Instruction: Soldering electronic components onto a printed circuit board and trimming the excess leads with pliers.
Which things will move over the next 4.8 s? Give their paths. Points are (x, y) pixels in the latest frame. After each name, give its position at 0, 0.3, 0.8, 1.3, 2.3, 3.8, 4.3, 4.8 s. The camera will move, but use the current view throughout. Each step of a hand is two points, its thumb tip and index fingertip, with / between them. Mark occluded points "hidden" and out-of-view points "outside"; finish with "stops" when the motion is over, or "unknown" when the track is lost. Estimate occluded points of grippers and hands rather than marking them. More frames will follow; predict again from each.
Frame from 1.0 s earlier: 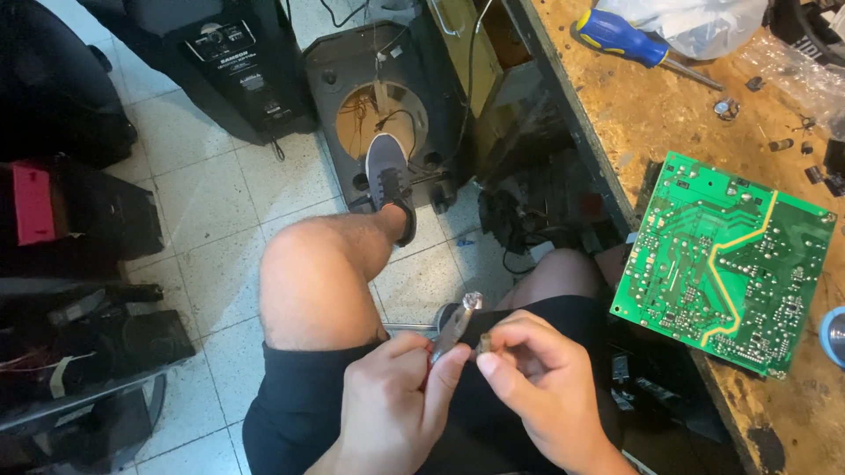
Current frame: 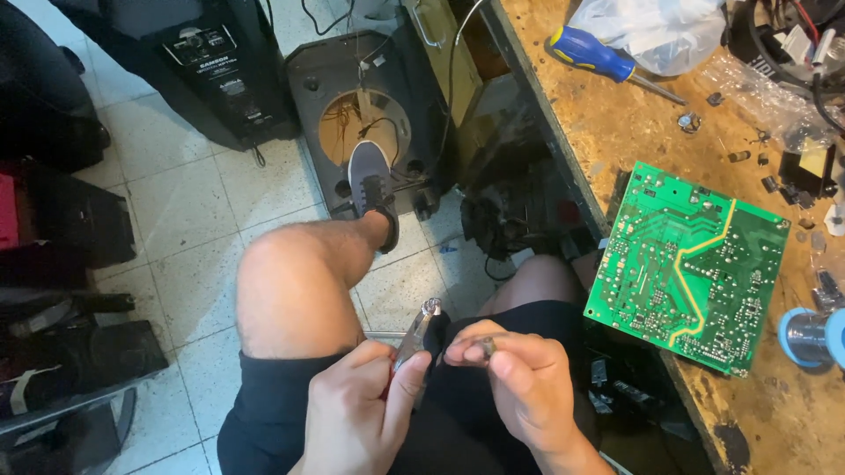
red-handled cutting pliers: (411, 343) (408, 345) (407, 346) (406, 345) (650, 104) (667, 96) stops
green and yellow circuit board: (687, 268) (687, 268) (687, 268) (687, 268) (687, 268) (687, 268) (689, 275) (813, 232)
small dark cylindrical capacitor piece: (486, 347) (501, 361) (521, 358) (500, 375) hidden hidden hidden hidden
small silver component piece: (432, 306) (428, 308) (428, 309) (427, 309) (691, 105) (692, 116) stops
left hand: (422, 358)/(404, 391) (419, 358)/(397, 399) (420, 360)/(396, 399) (417, 360)/(397, 397) (656, 125)/(611, 121) (678, 107)/(647, 118) (630, 219)/(607, 267) (713, 212)/(685, 194)
right hand: (494, 357)/(468, 357) (506, 352)/(490, 382) (524, 358)/(511, 385) (489, 368)/(484, 355) outside outside (812, 319)/(770, 282) outside

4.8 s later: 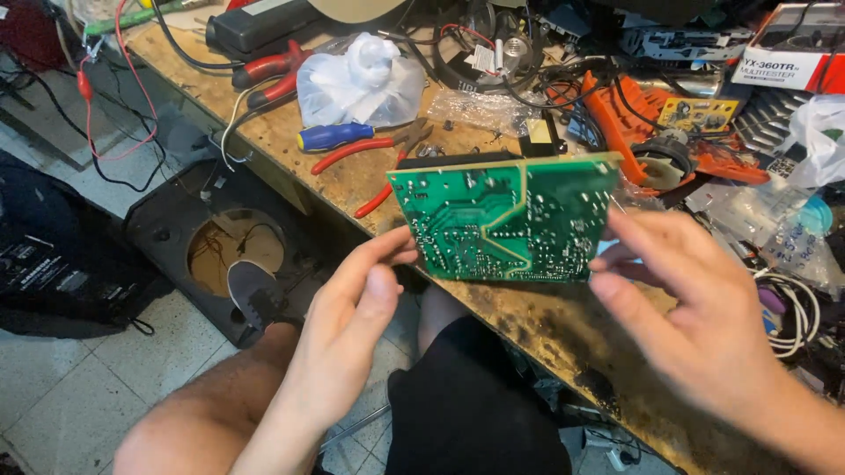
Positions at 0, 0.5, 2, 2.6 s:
green and yellow circuit board: (504, 219) (496, 331) (490, 333) (488, 333)
left hand: (385, 269)/(415, 232) (450, 404)/(419, 305) (436, 405)/(416, 327) (439, 407)/(418, 329)
right hand: (604, 286)/(608, 218) (570, 401)/(570, 346) (556, 443)/(560, 293) (557, 433)/(535, 287)

